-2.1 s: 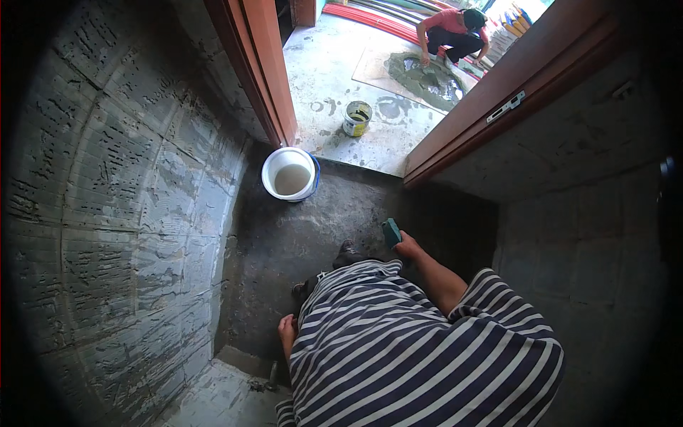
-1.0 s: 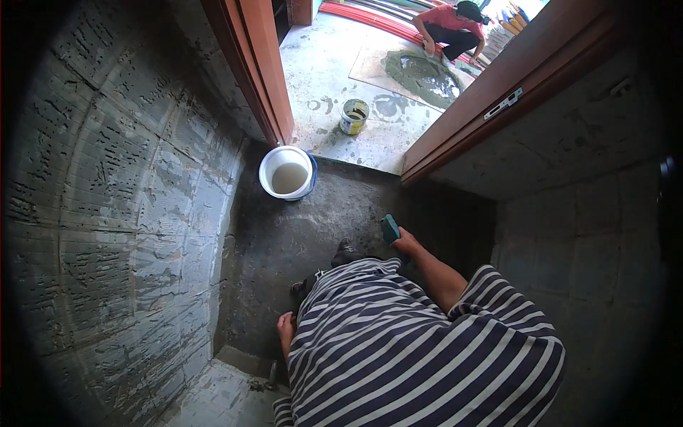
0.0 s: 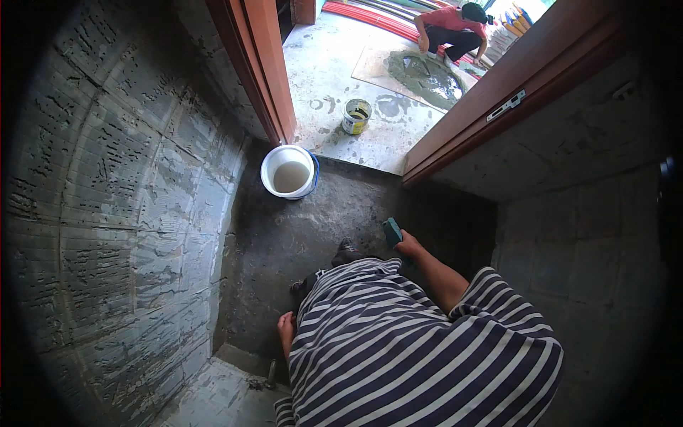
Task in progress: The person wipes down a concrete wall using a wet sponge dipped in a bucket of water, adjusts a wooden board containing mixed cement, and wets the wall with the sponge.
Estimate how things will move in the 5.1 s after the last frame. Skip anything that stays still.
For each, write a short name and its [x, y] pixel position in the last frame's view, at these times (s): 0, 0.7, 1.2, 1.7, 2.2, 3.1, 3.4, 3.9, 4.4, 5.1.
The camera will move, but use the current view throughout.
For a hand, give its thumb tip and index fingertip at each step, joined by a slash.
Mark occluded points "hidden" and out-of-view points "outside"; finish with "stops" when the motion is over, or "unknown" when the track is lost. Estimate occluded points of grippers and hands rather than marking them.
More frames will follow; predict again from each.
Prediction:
green sponge: [393, 232] [397, 231] [411, 227] [452, 150] [479, 89] [458, 104] [447, 117] [444, 110] [439, 106] [437, 101]
left hand: [288, 313]/[291, 311] [289, 315]/[291, 313] [266, 321]/[268, 320] [306, 289]/[304, 290] [307, 209]/[309, 212] [325, 75]/[325, 79] [327, 93]/[329, 98] [335, 84]/[336, 88] [341, 91]/[340, 95] [336, 81]/[336, 85]
right hand: [396, 246]/[398, 236] [398, 248]/[403, 235] [408, 245]/[415, 232] [449, 161]/[458, 150] [477, 95]/[482, 89] [456, 106]/[460, 105] [446, 121]/[447, 120] [445, 114]/[446, 113] [440, 111]/[441, 110] [437, 106]/[440, 106]

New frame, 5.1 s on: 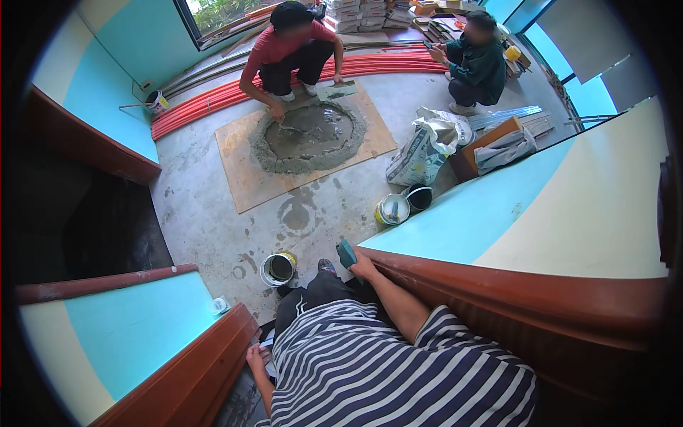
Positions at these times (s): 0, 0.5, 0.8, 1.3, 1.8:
left hand: [257, 346]/[259, 344] [269, 340]/[270, 339] [270, 339]/[271, 337] [274, 343]/[276, 342] [275, 344]/[277, 342]

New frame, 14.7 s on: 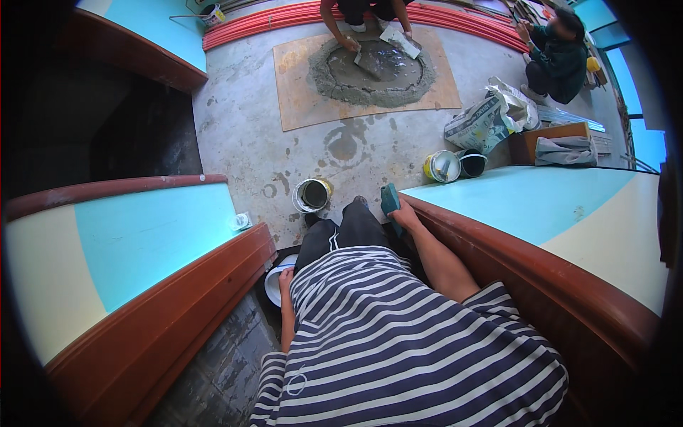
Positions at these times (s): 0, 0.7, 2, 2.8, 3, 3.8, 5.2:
green sponge: [391, 201] [391, 201] [392, 202] [396, 184] [384, 188] [307, 303] [264, 293]
left hand: [291, 269]/[293, 267] [291, 270]/[294, 268] [293, 269]/[295, 267] [300, 280]/[303, 277] [318, 303]/[320, 300] [365, 365]/[369, 363] [343, 376]/[341, 376]
right hand: [390, 214]/[395, 202] [390, 214]/[394, 203] [391, 214]/[395, 203] [400, 193]/[396, 186] [391, 197]/[384, 189] [312, 304]/[303, 303] [262, 295]/[260, 288]

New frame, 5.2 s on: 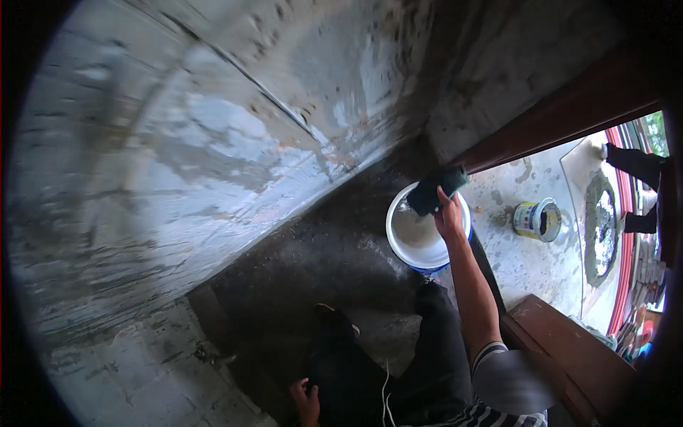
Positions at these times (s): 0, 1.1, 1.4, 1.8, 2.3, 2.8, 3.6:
green sponge: [437, 190] [252, 216] [460, 11] [120, 209] [127, 334] [182, 219] [90, 370]
left hand: [316, 387]/[308, 380] [284, 422]/[284, 420] outside outside outside outside outside
right hand: [438, 189]/[440, 180] [260, 220]/[268, 200] [451, 35]/[459, 21] [140, 241]/[121, 201] [135, 338]/[119, 316] [175, 231]/[182, 215] [93, 364]/[80, 361]

